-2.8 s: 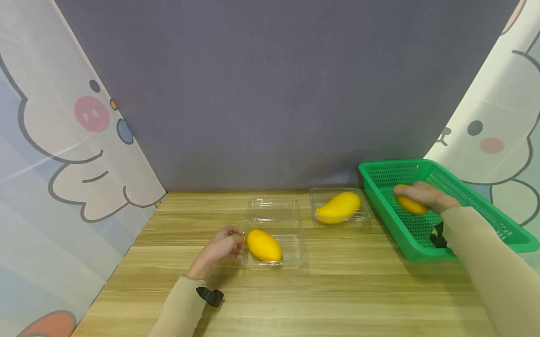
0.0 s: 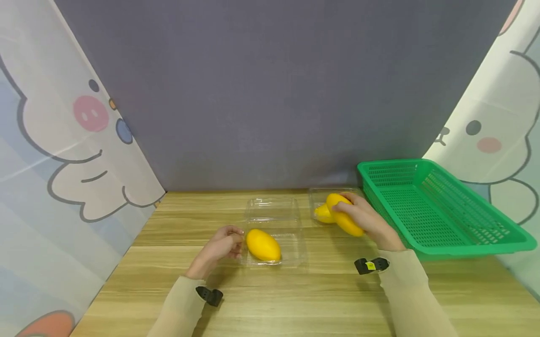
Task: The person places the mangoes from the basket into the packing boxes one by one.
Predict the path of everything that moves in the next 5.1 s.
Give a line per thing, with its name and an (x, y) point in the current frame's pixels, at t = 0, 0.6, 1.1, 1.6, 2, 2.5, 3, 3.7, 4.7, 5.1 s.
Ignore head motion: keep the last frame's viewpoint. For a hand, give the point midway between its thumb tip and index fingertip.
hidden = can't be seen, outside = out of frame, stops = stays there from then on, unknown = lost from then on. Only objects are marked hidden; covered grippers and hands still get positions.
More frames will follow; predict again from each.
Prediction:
yellow mango: (345, 215) (329, 219) (318, 222) (310, 226) (301, 230) (290, 235) (285, 235) (285, 238) (289, 244) (289, 244)
right hand: (335, 204) (319, 208) (308, 210) (299, 215) (290, 219) (280, 225) (276, 228) (276, 230) (286, 245) (286, 242)

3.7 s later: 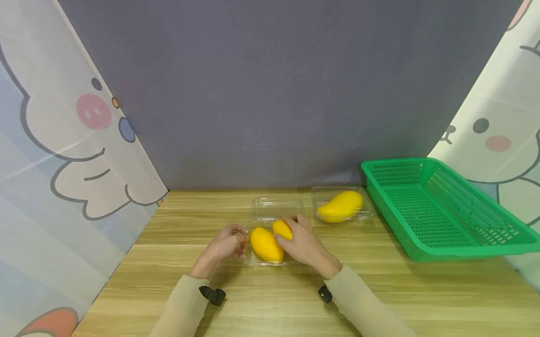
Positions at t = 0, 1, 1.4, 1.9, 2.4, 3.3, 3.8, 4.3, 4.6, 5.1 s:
right hand: (278, 229) (288, 244) (288, 241) (287, 245) (288, 239) (301, 227) (299, 223) (299, 219) (299, 214) (299, 203)

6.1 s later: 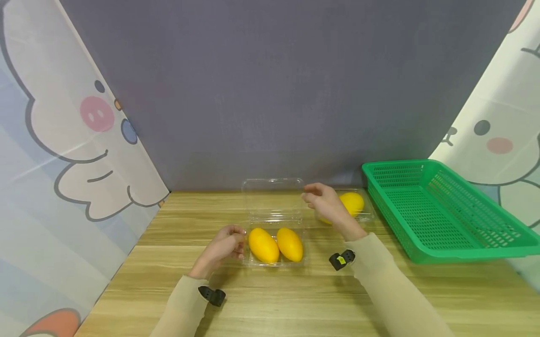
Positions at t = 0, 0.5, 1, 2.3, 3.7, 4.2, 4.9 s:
clear plastic clamshell box: (275, 227) (275, 231) (276, 233) (276, 239) stops
right hand: (304, 193) (306, 197) (307, 204) (308, 226) (305, 237) (305, 238) (308, 247)

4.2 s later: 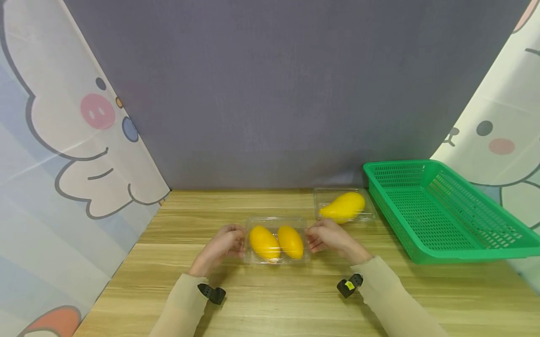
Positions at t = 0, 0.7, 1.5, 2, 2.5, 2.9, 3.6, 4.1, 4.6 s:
yellow mango: (290, 242) (290, 242) (290, 242) (290, 242) (290, 242) (291, 241) (290, 236) (290, 232) (291, 230)
clear plastic clamshell box: (277, 241) (277, 240) (278, 240) (277, 240) (277, 240) (277, 239) (277, 235) (277, 232) (278, 229)
yellow mango: (265, 243) (265, 243) (265, 243) (265, 243) (265, 243) (265, 242) (265, 238) (266, 235) (267, 232)
right hand: (305, 238) (308, 247) (309, 262) (307, 267) (306, 267) (307, 267) (305, 259) (305, 254) (305, 251)

